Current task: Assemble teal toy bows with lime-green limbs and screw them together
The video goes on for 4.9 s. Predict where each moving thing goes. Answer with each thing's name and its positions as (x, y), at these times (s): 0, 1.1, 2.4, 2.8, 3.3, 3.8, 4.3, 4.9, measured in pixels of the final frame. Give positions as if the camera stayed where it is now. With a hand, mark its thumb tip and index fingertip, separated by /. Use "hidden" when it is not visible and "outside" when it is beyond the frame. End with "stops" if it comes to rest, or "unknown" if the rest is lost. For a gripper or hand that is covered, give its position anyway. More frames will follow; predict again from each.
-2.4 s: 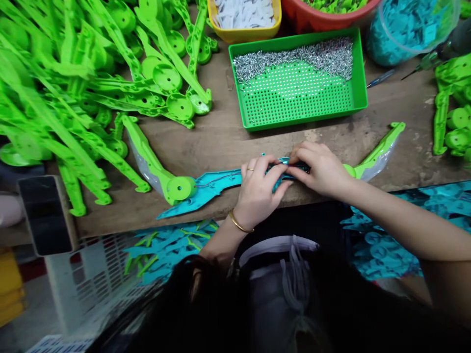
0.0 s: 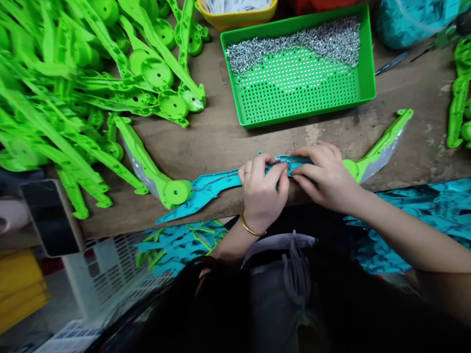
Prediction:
left hand: (286, 170)/(288, 167) (285, 171)/(289, 168) (285, 173)/(287, 164) (288, 171)/(284, 168) (277, 183)/(278, 169) (277, 174)/(277, 175) (276, 173)/(278, 173) (280, 188)/(281, 171)
right hand: (295, 176)/(292, 176) (294, 164)/(286, 164) (314, 174)/(314, 171) (316, 179)/(322, 161) (313, 178)/(310, 170) (285, 175)/(287, 168) (283, 170)/(285, 165) (295, 171)/(291, 163)

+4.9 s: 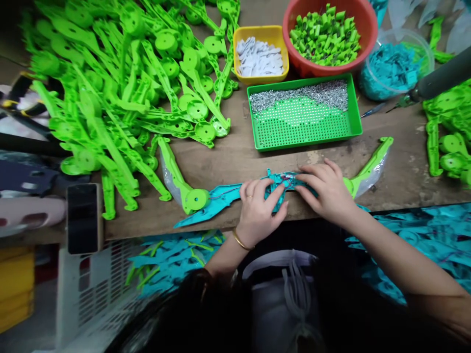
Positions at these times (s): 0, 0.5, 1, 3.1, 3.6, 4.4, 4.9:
small lime-green peg: hidden hidden hidden hidden hidden outside (190, 165)
left hand: (285, 202)/(286, 187) (295, 190)/(291, 178) (293, 190)/(290, 181) outside outside (107, 110)/(130, 60) (150, 140)/(157, 82)

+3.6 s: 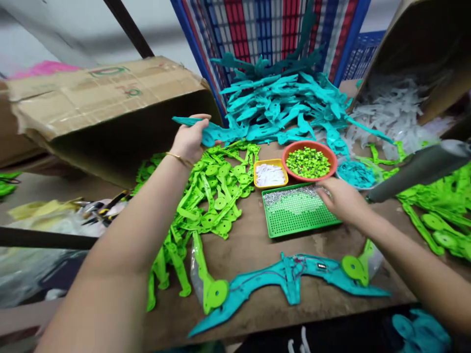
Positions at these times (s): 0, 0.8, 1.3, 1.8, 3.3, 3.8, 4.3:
teal bow cover shell: (234, 131) (222, 176) (228, 187) (228, 190) (243, 202) (255, 312) outside
small lime-green peg: hidden (280, 174) (240, 273) (245, 285) (287, 315) outside hidden
left hand: (214, 118)/(214, 119) (201, 239)/(212, 206) (221, 258)/(229, 224) (226, 262)/(233, 234) (125, 337)/(113, 291) (67, 327)/(112, 334) (204, 310)/(235, 318)
right hand: (317, 191)/(315, 191) (283, 185)/(280, 175) (240, 277)/(239, 267) (247, 290)/(245, 278) (266, 260)/(269, 258) (291, 169)/(290, 174) (286, 168)/(282, 172)

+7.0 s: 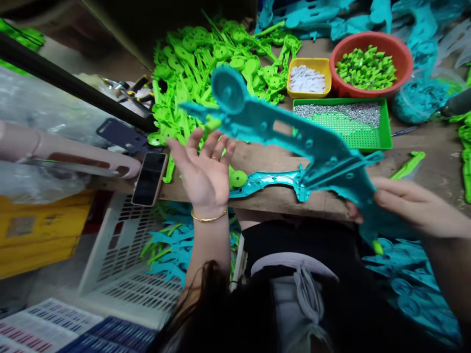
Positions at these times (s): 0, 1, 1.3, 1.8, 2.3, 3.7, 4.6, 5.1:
teal bow base with lime-green limbs: (301, 181) (301, 181) (301, 181) (303, 180) (313, 180) (313, 184) (299, 180) (315, 179)
teal bow cover shell: (335, 162) (274, 185) (288, 179) (328, 152) (334, 156) (313, 182) (315, 174) (341, 174)
left hand: (166, 138)/(208, 136) (273, 193)/(270, 190) (241, 174)/(247, 178) (235, 190)/(227, 194) (248, 192)/(235, 190) (218, 195)/(216, 196) (390, 183)/(364, 177) (395, 187)/(368, 182)
right hand: (364, 197)/(347, 207) (316, 175)/(306, 141) (340, 185)/(334, 152) (371, 173)/(373, 147) (376, 178)/(378, 152) (353, 192)/(353, 167) (397, 196)/(394, 207) (420, 201)/(405, 205)

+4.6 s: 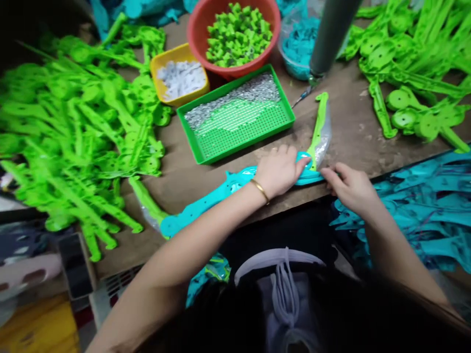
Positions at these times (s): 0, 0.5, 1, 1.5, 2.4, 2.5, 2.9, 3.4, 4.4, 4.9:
teal bow base with lime-green limbs: (239, 186) (245, 185) (250, 187) (264, 184) (256, 181) (258, 184) (259, 189) (279, 188) (302, 185) (316, 160)
teal bow cover shell: (238, 181) (247, 180) (254, 182) (265, 180) (259, 176) (261, 180) (262, 184) (282, 182) (303, 180) (317, 153)
left hand: (310, 159)/(291, 158) (314, 162)/(295, 164) (318, 167)/(299, 164) (320, 179)/(306, 154) (329, 162)/(311, 155) (319, 160)/(298, 166) (313, 160)/(289, 172) (282, 164)/(269, 176) (297, 168)/(281, 180) (284, 171)/(264, 187)
right hand: (321, 168)/(328, 177) (336, 170)/(331, 175) (348, 157)/(329, 167) (334, 193)/(332, 196) (332, 179)/(319, 178) (331, 179)/(319, 179) (333, 177)/(326, 168) (356, 170)/(348, 169) (299, 191)/(299, 197) (272, 213)/(271, 213)

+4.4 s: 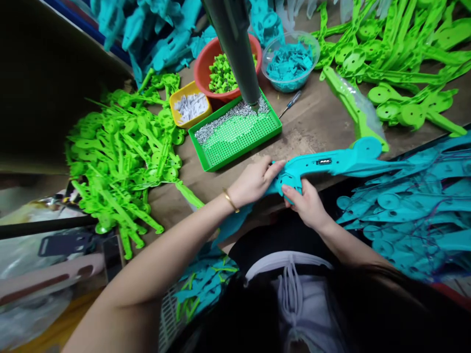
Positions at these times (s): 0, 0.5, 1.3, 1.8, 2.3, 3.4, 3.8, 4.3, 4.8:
teal bow base with lime-green limbs: (288, 181) (298, 157) (300, 157) (290, 162) (262, 190) (254, 188) (256, 184) stops
teal bow cover shell: (288, 176) (298, 151) (300, 153) (290, 157) (262, 186) (254, 185) (256, 181) stops
small teal battery cover: hidden hidden hidden hidden hidden hidden (283, 92) (272, 162) (274, 163)
left hand: (281, 166)/(269, 179) (271, 171)/(256, 186) (281, 169)/(269, 186) (269, 171)/(261, 189) (232, 201)/(223, 209) (224, 192)/(222, 206) (227, 189)/(228, 198) stops
right hand: (283, 186)/(288, 193) (259, 206)/(263, 210) (232, 229)/(244, 243) (227, 234)/(236, 237) (286, 162)/(307, 164) unknown

